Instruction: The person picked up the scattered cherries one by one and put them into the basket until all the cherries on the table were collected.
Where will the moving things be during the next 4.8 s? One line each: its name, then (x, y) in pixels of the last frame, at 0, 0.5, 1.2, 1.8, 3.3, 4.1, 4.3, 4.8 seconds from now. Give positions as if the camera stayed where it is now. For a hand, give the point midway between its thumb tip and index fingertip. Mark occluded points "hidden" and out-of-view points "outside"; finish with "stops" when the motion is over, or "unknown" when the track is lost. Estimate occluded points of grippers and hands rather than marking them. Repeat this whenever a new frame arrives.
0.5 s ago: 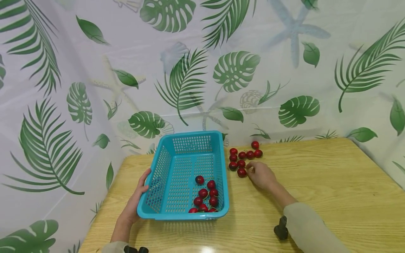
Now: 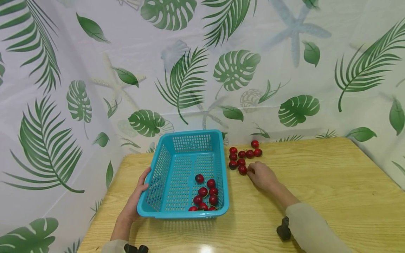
red cherry: (242, 169) (243, 164) (229, 152) (206, 159) (184, 191) (186, 202) (189, 200) (187, 204)
right hand: (251, 169) (252, 164) (239, 154) (219, 159) (199, 183) (198, 190) stops

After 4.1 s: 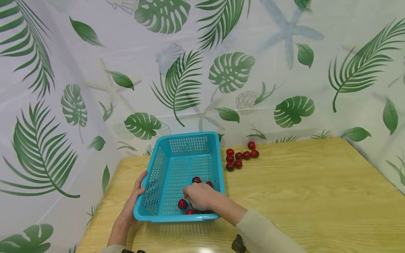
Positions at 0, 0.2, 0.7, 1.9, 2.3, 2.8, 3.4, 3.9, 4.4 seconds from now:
right hand: (195, 193) (195, 192) (194, 194) (197, 189) (196, 190) (196, 190) (194, 191) (192, 174) (229, 151)

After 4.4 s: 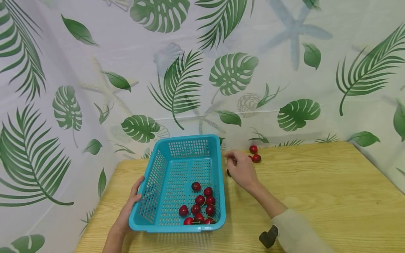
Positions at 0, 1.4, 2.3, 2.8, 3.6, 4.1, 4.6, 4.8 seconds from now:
red cherry: (256, 158) hidden hidden hidden hidden (258, 168) stops
right hand: (230, 156) (255, 160) (255, 155) (254, 158) (255, 164) (263, 162) (268, 165) (268, 165)

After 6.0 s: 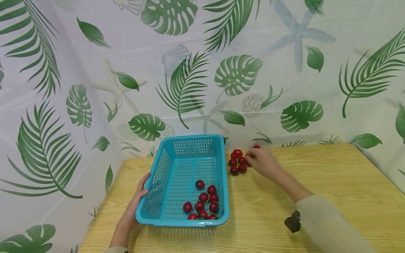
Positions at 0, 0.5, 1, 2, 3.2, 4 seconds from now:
red cherry: (238, 153) (215, 159) (199, 172) (194, 191) (198, 192) (198, 191)
right hand: (248, 156) (228, 160) (213, 170) (207, 183) (211, 186) (206, 180)

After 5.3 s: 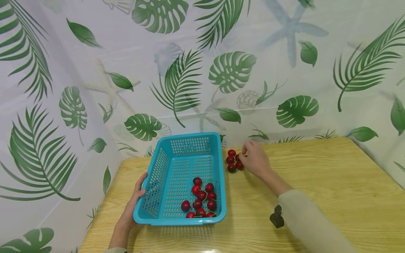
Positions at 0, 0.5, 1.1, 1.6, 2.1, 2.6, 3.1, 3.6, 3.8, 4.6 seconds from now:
red cherry: (240, 165) (240, 165) hidden hidden (241, 164) (241, 163) (244, 165) (247, 166) (247, 162) (218, 153)
right hand: (246, 153) (253, 158) (242, 165) (242, 165) (248, 167) (245, 168) (254, 169) (261, 168) (260, 166) (234, 157)

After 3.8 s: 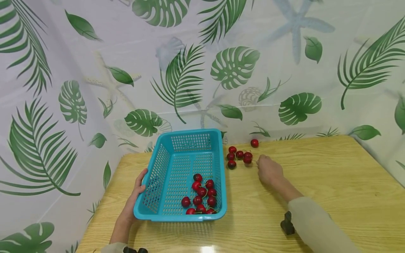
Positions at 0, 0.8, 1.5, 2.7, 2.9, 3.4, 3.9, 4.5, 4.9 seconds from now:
red cherry: (247, 160) (219, 150) (190, 175) (189, 194) stops
right hand: (261, 163) (235, 155) (205, 171) (205, 187) (205, 187) (200, 182) (202, 169) (243, 148) (257, 150)

